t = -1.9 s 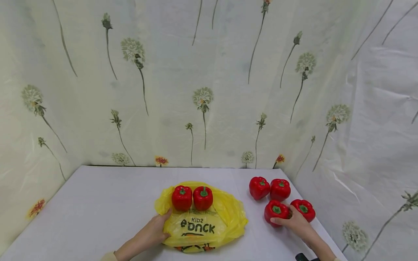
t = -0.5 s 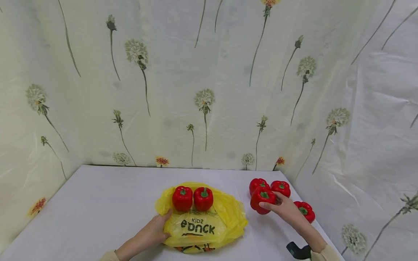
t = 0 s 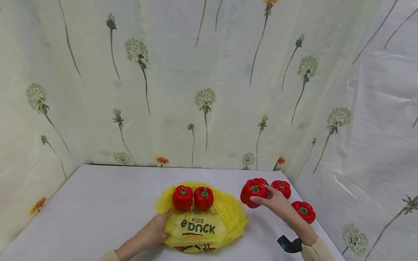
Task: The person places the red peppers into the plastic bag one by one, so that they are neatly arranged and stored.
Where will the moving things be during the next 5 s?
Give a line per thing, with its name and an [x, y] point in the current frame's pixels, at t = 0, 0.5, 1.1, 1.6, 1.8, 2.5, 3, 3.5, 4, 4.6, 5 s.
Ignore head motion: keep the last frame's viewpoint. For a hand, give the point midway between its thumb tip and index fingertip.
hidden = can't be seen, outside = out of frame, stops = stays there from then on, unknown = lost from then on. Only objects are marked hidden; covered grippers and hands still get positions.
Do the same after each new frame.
red bell pepper: [253, 194] [238, 190] [223, 193] [224, 193] [225, 193] [227, 196] [217, 203] [209, 209] [197, 218] [186, 222] [186, 221]
left hand: [181, 219] [181, 218] [179, 209] [180, 211] [180, 212] [190, 218] [189, 217] [188, 218] [186, 220] stops
right hand: [264, 189] [249, 186] [232, 187] [233, 189] [234, 189] [235, 191] [225, 197] [218, 203] [205, 211] [195, 217] [194, 220]

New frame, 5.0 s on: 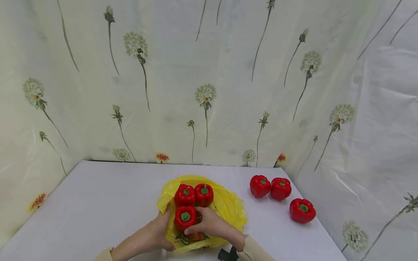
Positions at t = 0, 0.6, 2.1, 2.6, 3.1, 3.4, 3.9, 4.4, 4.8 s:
right hand: [195, 217] [195, 215] [206, 207] [214, 199] [229, 188] [243, 180] [264, 170] [275, 164] [276, 166]

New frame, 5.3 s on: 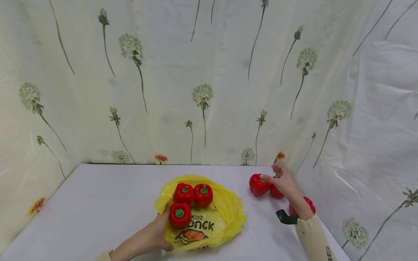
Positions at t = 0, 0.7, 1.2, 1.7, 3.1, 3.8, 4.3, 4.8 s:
red bell pepper: [259, 185] [259, 185] [258, 184] [259, 184] [258, 181] [251, 175] [242, 177] [234, 181]

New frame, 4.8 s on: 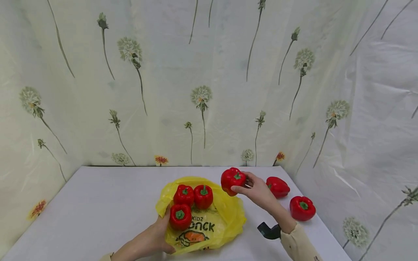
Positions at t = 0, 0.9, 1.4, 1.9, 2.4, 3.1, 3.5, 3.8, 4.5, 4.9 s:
red bell pepper: [233, 181] [214, 197] [203, 214] [197, 225] [196, 230] [197, 233] stops
right hand: [243, 178] [223, 193] [214, 209] [209, 219] [209, 226] [208, 228] [210, 220] [215, 211] [232, 191] [245, 181]

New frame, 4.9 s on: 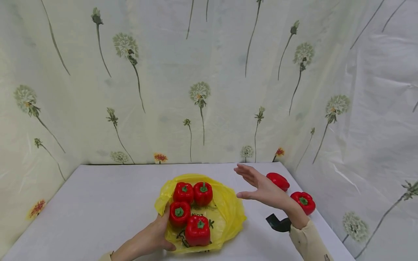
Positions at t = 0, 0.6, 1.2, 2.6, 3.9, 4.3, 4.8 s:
right hand: [244, 178] [261, 166] [272, 165] [277, 179] [282, 184] [281, 183] [275, 177]

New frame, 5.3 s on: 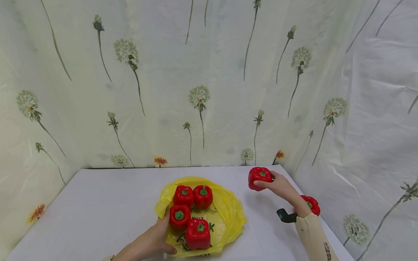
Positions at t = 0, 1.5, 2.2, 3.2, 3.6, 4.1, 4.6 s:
red bell pepper: [260, 178] [241, 177] [233, 180] [218, 199] [213, 205] [210, 208] [206, 209]
right hand: [267, 176] [250, 174] [241, 178] [224, 194] [221, 200] [218, 204] [216, 208]

